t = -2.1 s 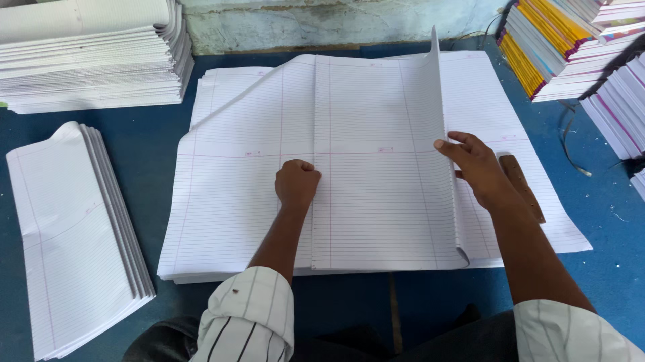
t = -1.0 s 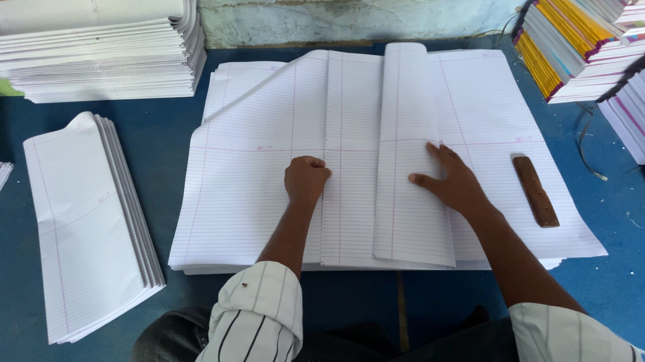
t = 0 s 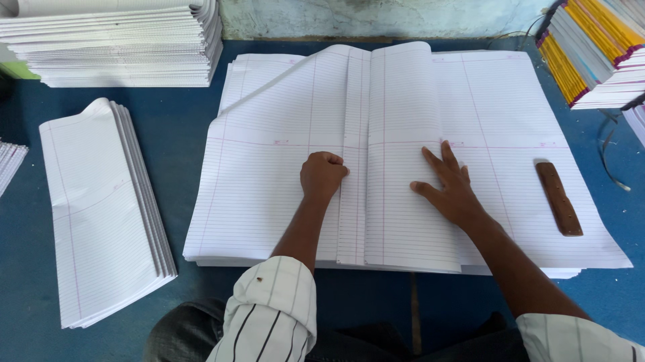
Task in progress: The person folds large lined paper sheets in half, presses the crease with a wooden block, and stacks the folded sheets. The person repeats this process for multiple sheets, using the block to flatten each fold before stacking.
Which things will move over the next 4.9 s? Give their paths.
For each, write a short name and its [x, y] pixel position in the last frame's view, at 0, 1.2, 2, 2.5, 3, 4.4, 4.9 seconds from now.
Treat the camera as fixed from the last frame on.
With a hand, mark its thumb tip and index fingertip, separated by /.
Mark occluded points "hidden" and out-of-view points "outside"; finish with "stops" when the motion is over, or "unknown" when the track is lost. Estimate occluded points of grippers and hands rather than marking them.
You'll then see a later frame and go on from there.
right hand: [412, 184]/[426, 151] [387, 196]/[404, 158] [407, 167]/[418, 146] [414, 168]/[424, 146] [400, 176]/[425, 145] [392, 184]/[424, 147] [391, 186]/[421, 147]

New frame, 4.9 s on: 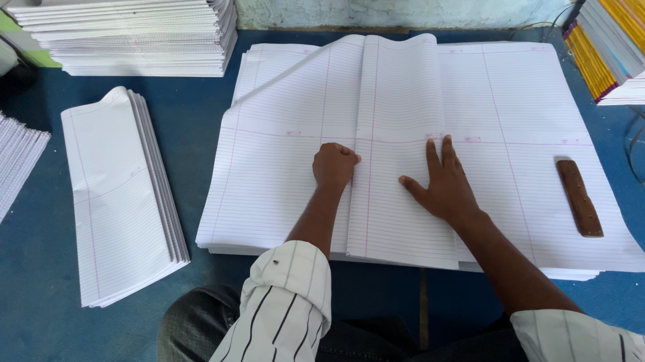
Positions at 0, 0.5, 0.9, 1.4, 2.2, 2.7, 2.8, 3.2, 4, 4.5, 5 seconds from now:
brown wooden block: [579, 197] [579, 197] [579, 197] [579, 197] [579, 197] [558, 197] [559, 197] [546, 189] [440, 159] [443, 161] [444, 143]
left hand: [358, 157]/[354, 159] [359, 159]/[353, 162] [357, 158]/[353, 158] [360, 156]/[363, 147] [374, 174]/[367, 142] [374, 173]/[367, 141] [374, 174]/[368, 141] [375, 173]/[368, 141] [375, 173]/[368, 138] [374, 166]/[391, 131] [386, 157]/[398, 133]
right hand: [401, 180]/[433, 141] [400, 180]/[433, 141] [402, 179]/[434, 141] [439, 158]/[456, 141] [564, 187]/[584, 193] [554, 200]/[571, 196] [553, 201]/[573, 195] [540, 195]/[555, 182] [440, 172]/[435, 150] [445, 175]/[442, 154] [448, 159]/[444, 139]

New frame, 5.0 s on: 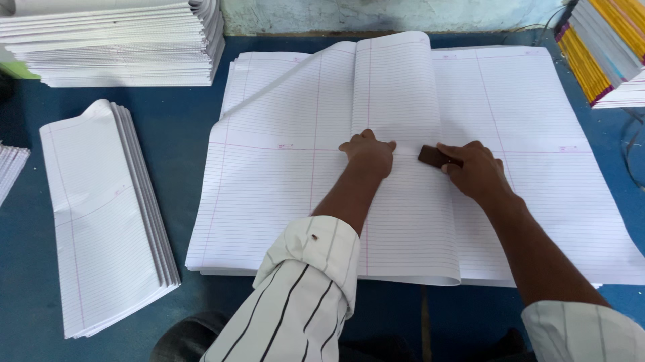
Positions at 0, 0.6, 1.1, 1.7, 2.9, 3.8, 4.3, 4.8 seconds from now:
brown wooden block: [441, 158] [435, 124] [432, 98] [429, 76] [426, 58] [440, 108] [445, 131] [447, 159]
left hand: [381, 167]/[392, 141] [381, 162]/[391, 143] [383, 165]/[389, 143] [382, 167]/[387, 144] [379, 171]/[385, 142] [365, 178]/[375, 149] [362, 172]/[367, 152] [373, 190]/[348, 190]
right hand: [444, 168]/[440, 147] [438, 136]/[435, 118] [437, 112]/[435, 93] [434, 90]/[435, 74] [430, 73]/[432, 56] [444, 119]/[443, 102] [446, 141]/[443, 124] [449, 164]/[444, 146]

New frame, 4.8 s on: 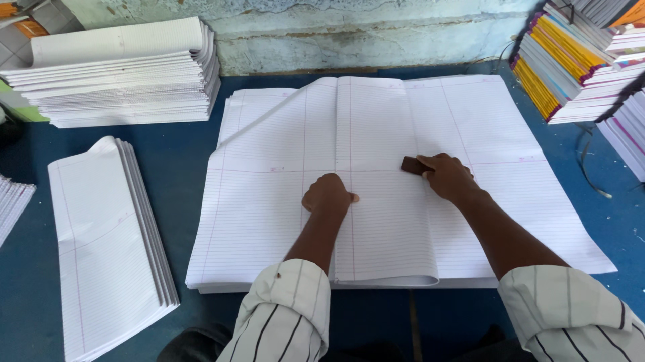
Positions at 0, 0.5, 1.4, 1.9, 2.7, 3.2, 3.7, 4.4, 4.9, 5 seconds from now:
brown wooden block: [419, 167] [421, 187] [429, 237] [433, 258] [436, 268] [474, 220] [602, 209] [612, 289] [594, 294] [594, 294]
right hand: [424, 174]/[419, 158] [428, 195]/[421, 178] [440, 245]/[423, 228] [446, 265]/[427, 247] [449, 274]/[428, 255] [483, 227]/[469, 212] [602, 221]/[609, 196] [622, 269]/[632, 257] [616, 201]/[629, 186] [592, 191]/[606, 176]

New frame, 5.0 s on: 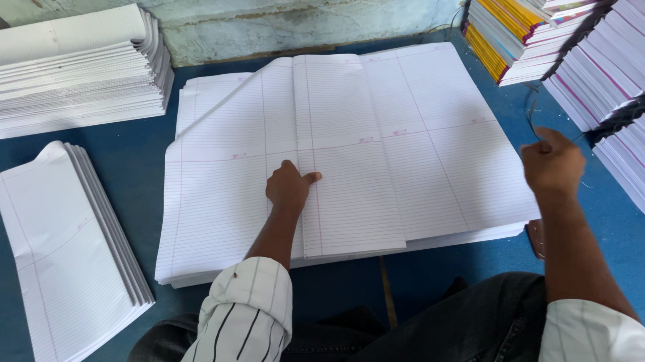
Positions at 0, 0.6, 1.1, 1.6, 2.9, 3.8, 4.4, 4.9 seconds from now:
folded lined paper sheets: [341, 149] [340, 150] [341, 150] [340, 151] [321, 145] [133, 159] [28, 211] [48, 239]
left hand: [322, 176]/[297, 180] [320, 176]/[296, 181] [320, 176]/[295, 180] [317, 176]/[293, 180] [290, 183]/[283, 175] [88, 216]/[83, 207] outside [17, 294]/[10, 289]
right hand: [530, 148]/[541, 132] [419, 172]/[428, 155] [377, 186]/[396, 173] [371, 179]/[385, 170] [346, 183]/[356, 165] [152, 205]/[163, 177] [60, 265]/[70, 234] [75, 281]/[87, 257]

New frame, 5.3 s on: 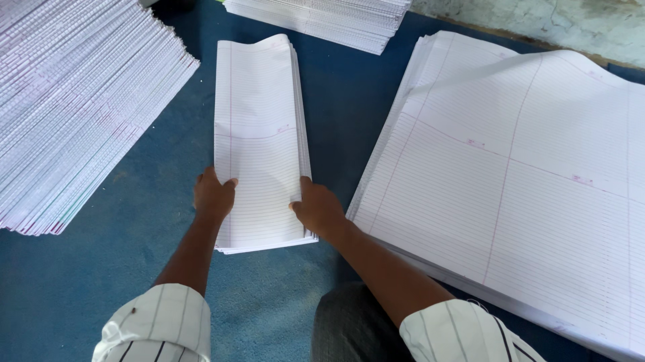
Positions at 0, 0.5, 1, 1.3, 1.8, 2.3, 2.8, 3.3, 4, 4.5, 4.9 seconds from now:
left hand: [233, 183]/[215, 171] [232, 179]/[222, 164] [236, 184]/[208, 166] [269, 169]/[244, 136] [377, 178]/[375, 147] [470, 240]/[470, 225] [532, 269]/[532, 253] [601, 306]/[615, 298] outside outside outside
right hand: [291, 205]/[303, 188] [295, 198]/[307, 175] [298, 199]/[311, 179] [306, 168]/[309, 157] [411, 173]/[413, 160] [517, 235]/[517, 219] [588, 279]/[585, 258] outside outside outside outside

